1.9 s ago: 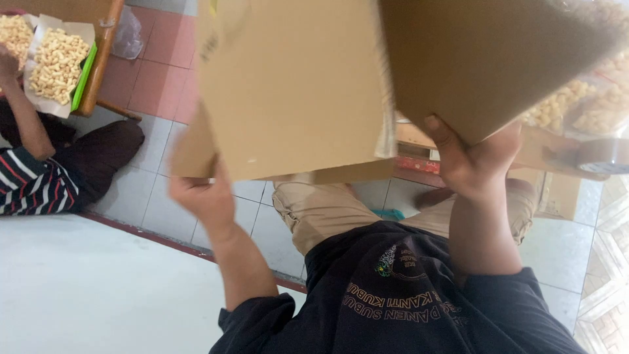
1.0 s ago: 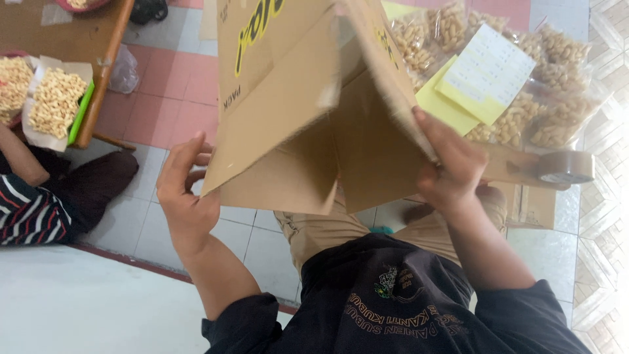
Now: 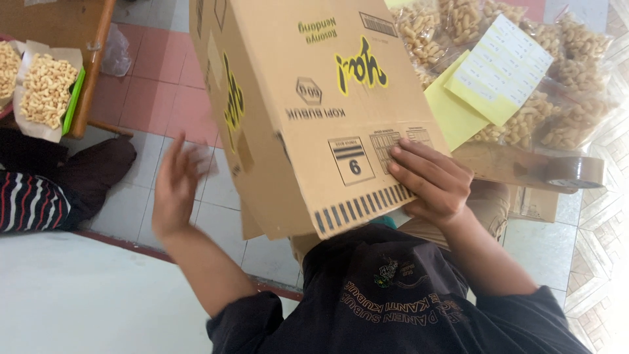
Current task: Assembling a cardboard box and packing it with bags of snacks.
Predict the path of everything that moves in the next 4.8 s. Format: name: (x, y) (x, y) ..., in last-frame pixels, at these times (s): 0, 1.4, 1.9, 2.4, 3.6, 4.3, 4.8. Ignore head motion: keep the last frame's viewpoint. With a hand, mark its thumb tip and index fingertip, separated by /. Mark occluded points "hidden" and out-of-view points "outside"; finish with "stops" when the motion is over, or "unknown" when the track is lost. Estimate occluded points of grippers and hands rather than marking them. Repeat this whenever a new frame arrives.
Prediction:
brown cardboard box with yellow Ya! logo: (310, 108) (257, 100) (305, 106) (305, 109) (313, 105) (316, 95) (320, 87)
left hand: (189, 187)/(182, 136) (203, 166)/(146, 130) (251, 206)/(181, 176) (227, 205)/(169, 200) (265, 211)/(214, 147) (267, 191)/(248, 182) (264, 186)/(242, 176)
right hand: (402, 216)/(386, 170) (408, 94)/(399, 75) (376, 151)/(422, 25) (406, 135)/(465, 120) (310, 206)/(307, 156) unknown

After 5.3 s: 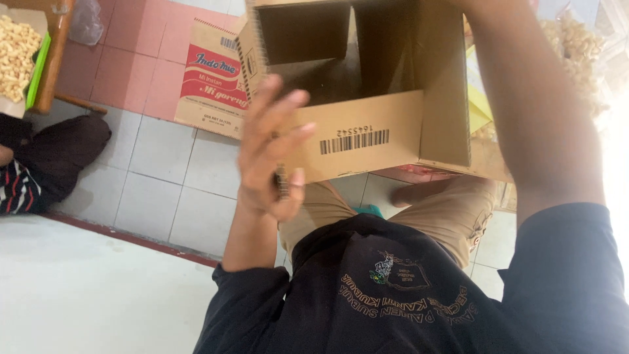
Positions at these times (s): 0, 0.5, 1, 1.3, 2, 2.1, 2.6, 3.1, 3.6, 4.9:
brown cardboard box with yellow Ya! logo: (349, 84) (339, 78) (343, 72) (332, 72) (322, 76) (321, 75) (319, 76) (319, 76) (307, 77) (315, 80)
left hand: (298, 167)/(312, 127) (290, 173)/(296, 132) (302, 192)/(241, 88) (265, 135)/(207, 78) (239, 89)/outside (235, 64)/(238, 8) (294, 72)/(257, 55) unknown

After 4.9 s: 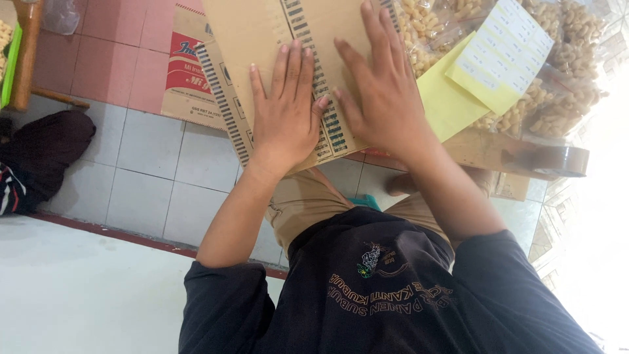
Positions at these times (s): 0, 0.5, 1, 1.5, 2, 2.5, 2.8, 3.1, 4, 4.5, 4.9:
brown cardboard box with yellow Ya! logo: (310, 69) (316, 78) (329, 59) (356, 62) (358, 51) (362, 51) (359, 49) (362, 46) (355, 37) (362, 38) (353, 37)
roll of brown packing tape: (562, 160) (562, 160) (562, 160) (554, 163) (552, 158) (543, 158) (543, 158) (540, 156) (536, 149) (519, 146) (535, 136)
left hand: (326, 96)/(310, 50) (318, 92)/(309, 51) (327, 87)/(315, 61) stops
right hand: (334, 88)/(339, 42) (325, 137)/(330, 95) (467, 167)/(469, 159) (553, 192)/(576, 176) (566, 176)/(566, 169) (544, 185)/(567, 158) (534, 180)/(570, 157) (536, 178)/(568, 153) (558, 177)/(556, 180) (539, 166)/(549, 175) (550, 154)/(580, 153)

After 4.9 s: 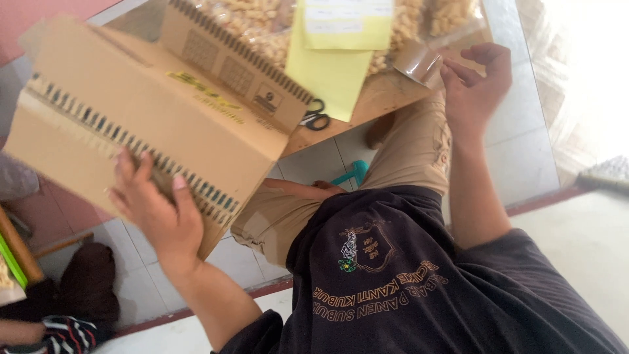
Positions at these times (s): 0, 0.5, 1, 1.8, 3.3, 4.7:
brown cardboard box with yellow Ya! logo: (157, 123) (138, 157) (91, 211) stops
roll of brown packing tape: (418, 62) (319, 153) (77, 348) (124, 235) (97, 209) (107, 169)
left hand: (177, 177)/(152, 157) (186, 181)/(183, 165) (71, 253)/(130, 151) (96, 186)/(116, 178) (61, 152)/(64, 154) (2, 71)/(14, 82)
right hand: (446, 68)/(469, 53) (374, 122)/(364, 126) (132, 249)/(128, 264) (75, 173)/(53, 192) (150, 214)/(153, 184) (116, 198)/(101, 155)

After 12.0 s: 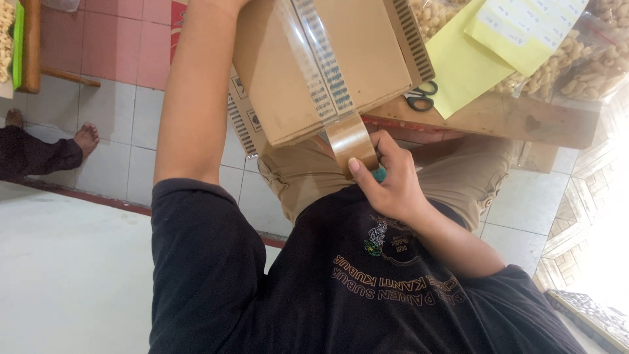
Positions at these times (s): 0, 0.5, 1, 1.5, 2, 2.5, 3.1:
brown cardboard box with yellow Ya! logo: hidden hidden (314, 67) (315, 77) (317, 76) (312, 74) (316, 80)
right hand: (355, 159)/(361, 155) (355, 159)/(359, 154) (353, 163)/(362, 157) (369, 125)/(359, 114) (348, 118)/(345, 106) (361, 171)/(363, 142) (355, 156)/(377, 162)

